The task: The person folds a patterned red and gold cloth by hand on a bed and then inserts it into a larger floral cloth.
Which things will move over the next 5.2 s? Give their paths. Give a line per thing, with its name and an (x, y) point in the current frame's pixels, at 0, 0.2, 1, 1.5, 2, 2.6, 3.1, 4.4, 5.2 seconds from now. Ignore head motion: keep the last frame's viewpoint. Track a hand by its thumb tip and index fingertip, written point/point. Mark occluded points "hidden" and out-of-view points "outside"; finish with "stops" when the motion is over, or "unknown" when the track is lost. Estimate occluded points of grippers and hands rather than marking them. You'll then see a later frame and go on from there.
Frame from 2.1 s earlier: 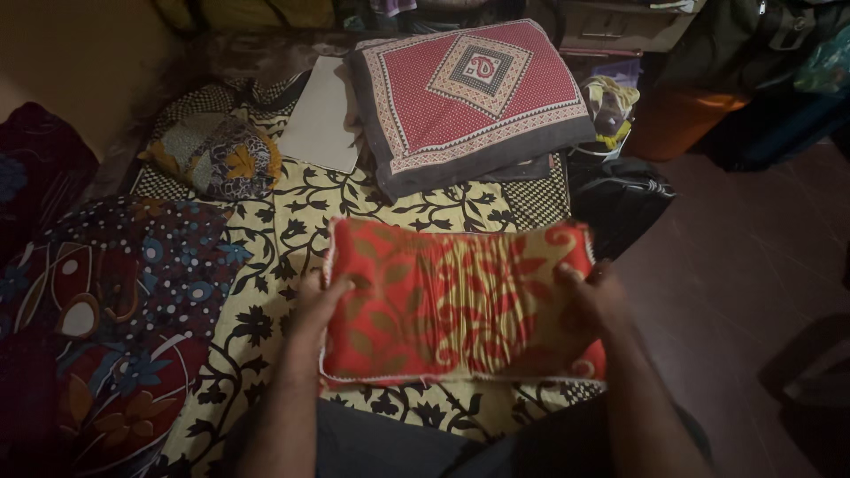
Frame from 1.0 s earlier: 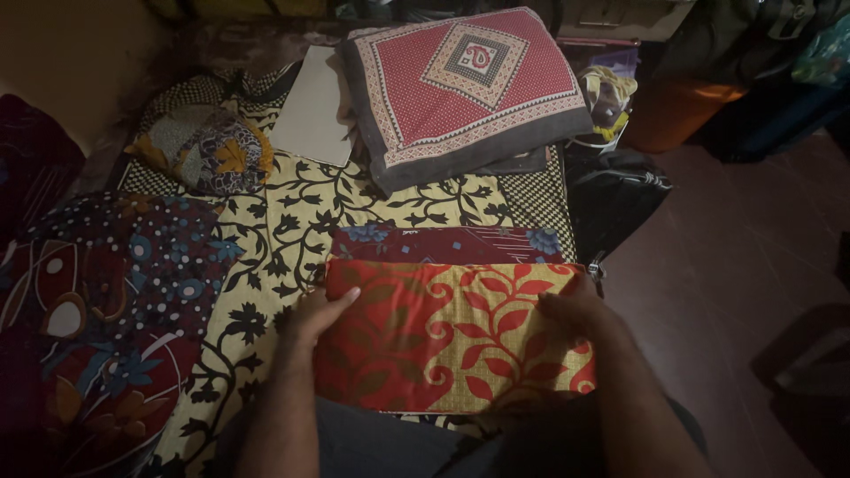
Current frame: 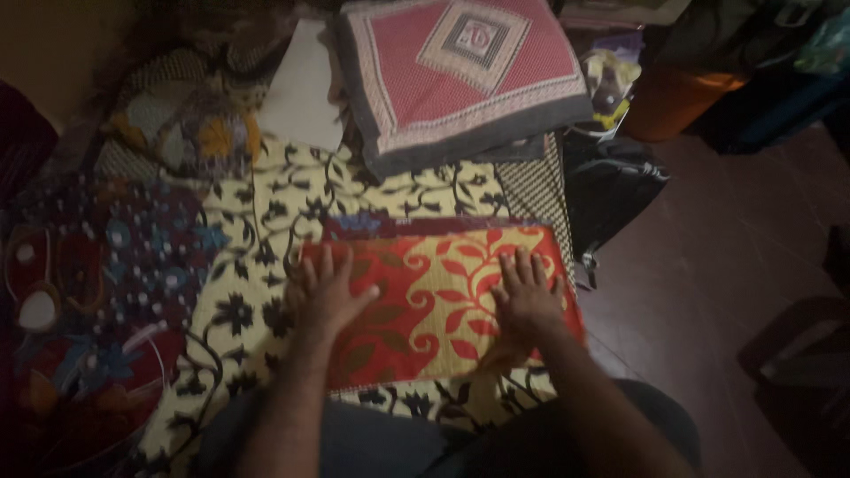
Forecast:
left hand: (376, 292)/(345, 250) (376, 298)/(347, 256) (384, 308)/(352, 265) (382, 301)/(349, 257) (387, 307)/(355, 263) (382, 304)/(350, 260) (383, 296)/(351, 257) (427, 292)/(401, 252) (418, 279)/(380, 238)
right hand: (493, 290)/(505, 256) (495, 279)/(512, 247) (479, 292)/(490, 256) (463, 294)/(472, 260) (449, 309)/(453, 271) (500, 279)/(517, 251) (446, 311)/(454, 267) (447, 330)/(452, 267) (447, 332)/(452, 270)

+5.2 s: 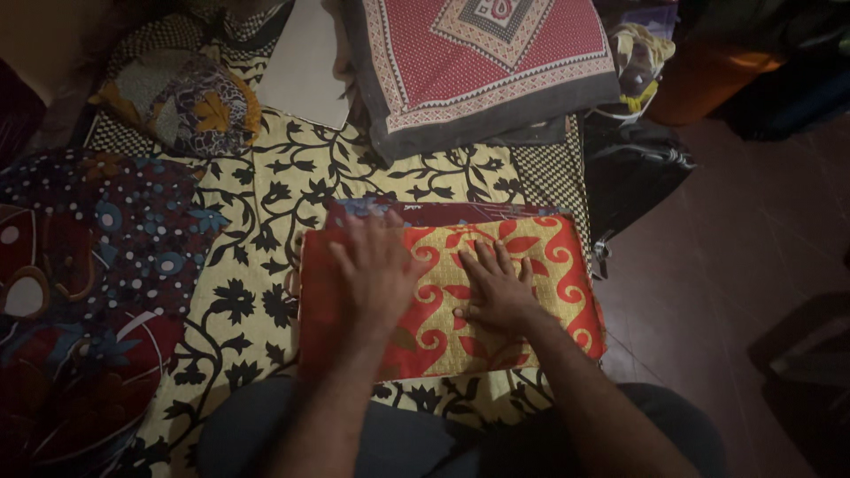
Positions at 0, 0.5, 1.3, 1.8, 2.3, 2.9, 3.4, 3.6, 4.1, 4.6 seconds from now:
red and gold leaf-patterned cloth: (449, 297) (449, 297) (449, 297) (449, 297) (449, 297) (449, 297) (449, 297) (449, 297) (444, 306) (436, 354)
left hand: (427, 260)/(386, 215) (384, 252)/(380, 252) (385, 280)/(371, 283) (274, 264)/(284, 264) (285, 258)/(291, 255) (340, 275)/(331, 264) (365, 297)/(347, 263) (361, 308)/(345, 262) (345, 293)/(294, 251) (343, 290)/(334, 228)
right hand: (456, 317)/(463, 250) (456, 318)/(464, 251) (528, 264)/(565, 235) (306, 345)/(303, 290) (305, 324)/(302, 284) (378, 315)/(387, 267) (499, 288)/(520, 245) (501, 283)/(529, 247) (583, 245)/(551, 251) (575, 358)/(520, 374)

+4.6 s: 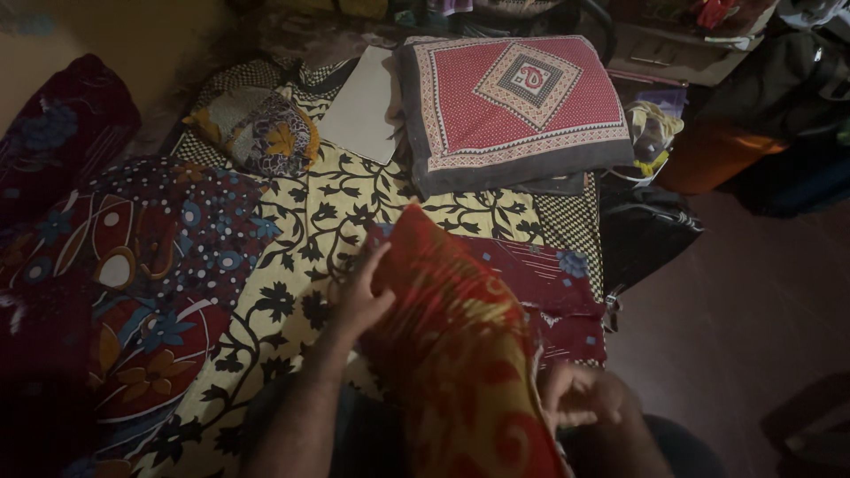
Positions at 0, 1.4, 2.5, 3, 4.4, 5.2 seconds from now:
red and gold leaf-patterned cloth: (465, 358) (501, 379) (503, 384) (496, 380) stops
maroon floral cloth cover: (525, 285) (468, 259) (518, 147) (422, 252) (450, 249) (488, 213)
left hand: (388, 294)/(386, 241) (394, 311)/(387, 294) (567, 228)/(572, 213) (460, 322)/(464, 311) (413, 257)/(410, 261) (420, 232)/(408, 223)
right hand: (591, 368)/(540, 381) (505, 309)/(521, 283) (515, 310)/(530, 287) (491, 332)/(504, 267) (552, 263)/(536, 258) (571, 244)/(573, 209)

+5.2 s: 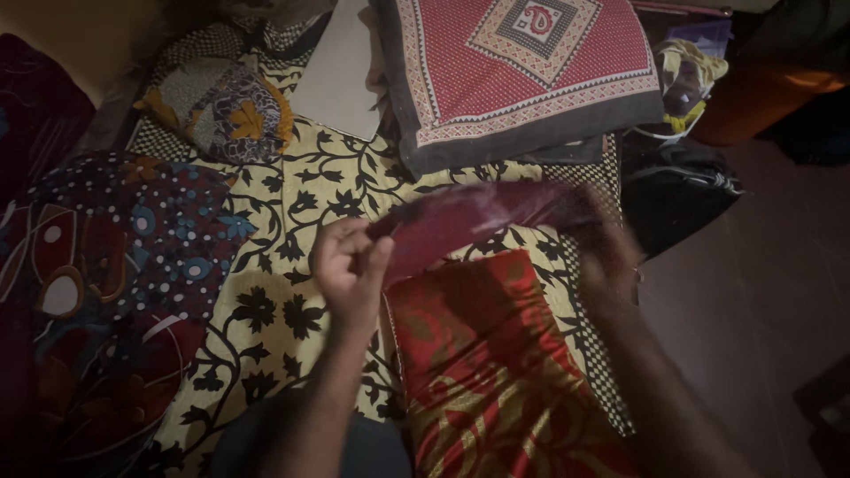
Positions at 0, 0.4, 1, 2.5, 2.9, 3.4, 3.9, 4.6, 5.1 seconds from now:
maroon floral cloth cover: (478, 219) (549, 218) (504, 276) (433, 156) (405, 166) (408, 179) (423, 192) (432, 207) (436, 203)
left hand: (395, 245)/(381, 232) (454, 299)/(448, 270) (440, 274)/(440, 266) (412, 253)/(409, 231) (404, 258)/(399, 231) (451, 291)/(456, 270) (447, 275)/(442, 278) (398, 246)/(392, 256) (399, 253)/(396, 261)
right hand: (587, 247)/(590, 204) (545, 271)/(529, 239) (516, 347)/(471, 306) (538, 255)/(581, 190) (488, 299)/(477, 267) (473, 303)/(454, 265) (500, 275)/(504, 263) (538, 244)/(539, 235) (548, 239)/(545, 240)

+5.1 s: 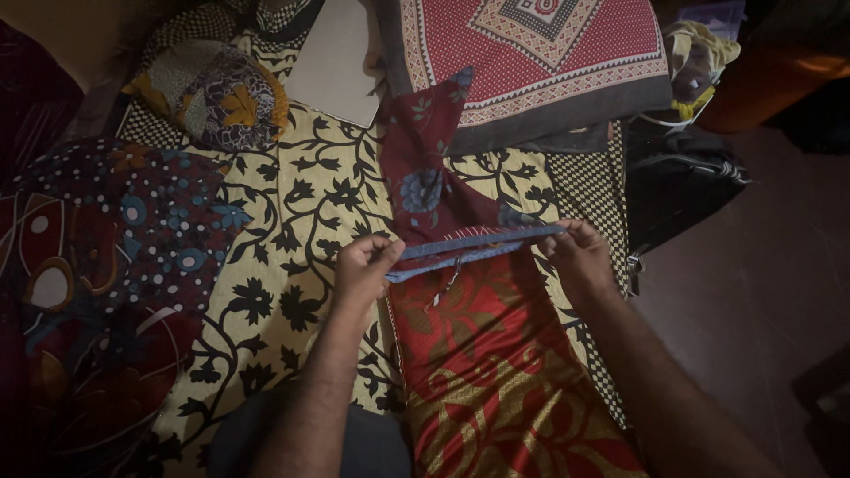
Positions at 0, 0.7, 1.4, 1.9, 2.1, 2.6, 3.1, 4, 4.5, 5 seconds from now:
left hand: (400, 245)/(397, 253) (380, 229)/(392, 244) (355, 231)/(373, 244) (341, 231)/(358, 242) (340, 236)/(354, 244) (400, 266)/(391, 272) (374, 253)/(380, 261) (406, 255)/(413, 253) (400, 274)/(407, 263) (381, 266)/(385, 257)
right hand: (553, 230)/(550, 231) (560, 246)/(552, 241) (571, 218)/(568, 209) (570, 237)/(567, 242) (552, 242)/(541, 259) (542, 253)/(544, 272) (546, 246)/(542, 257) (529, 255)/(523, 246) (528, 255)/(526, 251) (541, 245)/(531, 251)

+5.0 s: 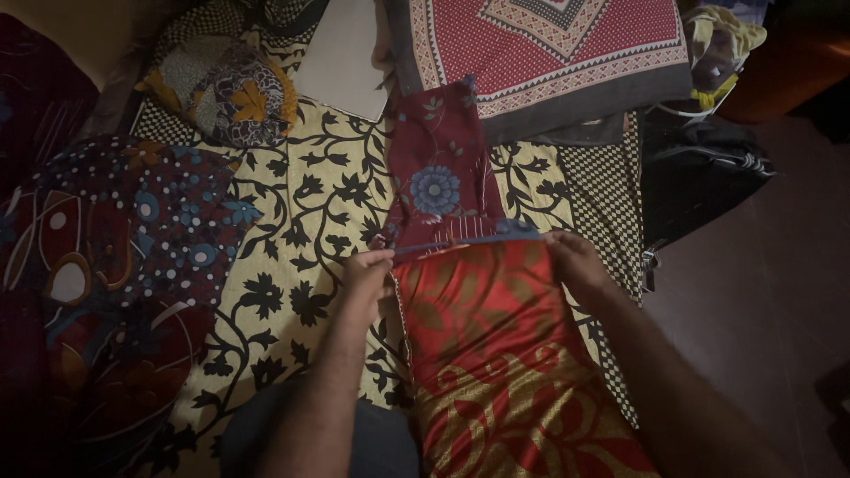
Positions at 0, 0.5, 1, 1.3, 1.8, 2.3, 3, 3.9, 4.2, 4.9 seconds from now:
red and gold leaf-patterned cloth: (505, 365) (505, 365) (505, 365) (505, 365) (499, 435) outside outside outside outside outside
maroon floral cloth cover: (442, 177) (440, 175) (442, 191) (447, 196) (452, 199) (469, 237) (460, 237) (467, 280) (466, 275) (481, 265)
left hand: (388, 261)/(392, 253) (401, 251)/(405, 247) (424, 288)/(419, 285) (424, 294)/(417, 295) (390, 285)/(387, 279) (424, 333)/(420, 343) (399, 301)/(400, 311) (431, 365)/(415, 376) (424, 326)/(390, 280) (438, 327)/(422, 291)
right hand: (550, 240)/(540, 246) (563, 231)/(566, 233) (580, 234)/(573, 266) (562, 261)/(564, 285) (590, 277)/(593, 282) (597, 292)/(592, 324) (557, 296)/(539, 317) (537, 383)/(545, 389) (551, 335)/(558, 331) (542, 325)/(545, 325)

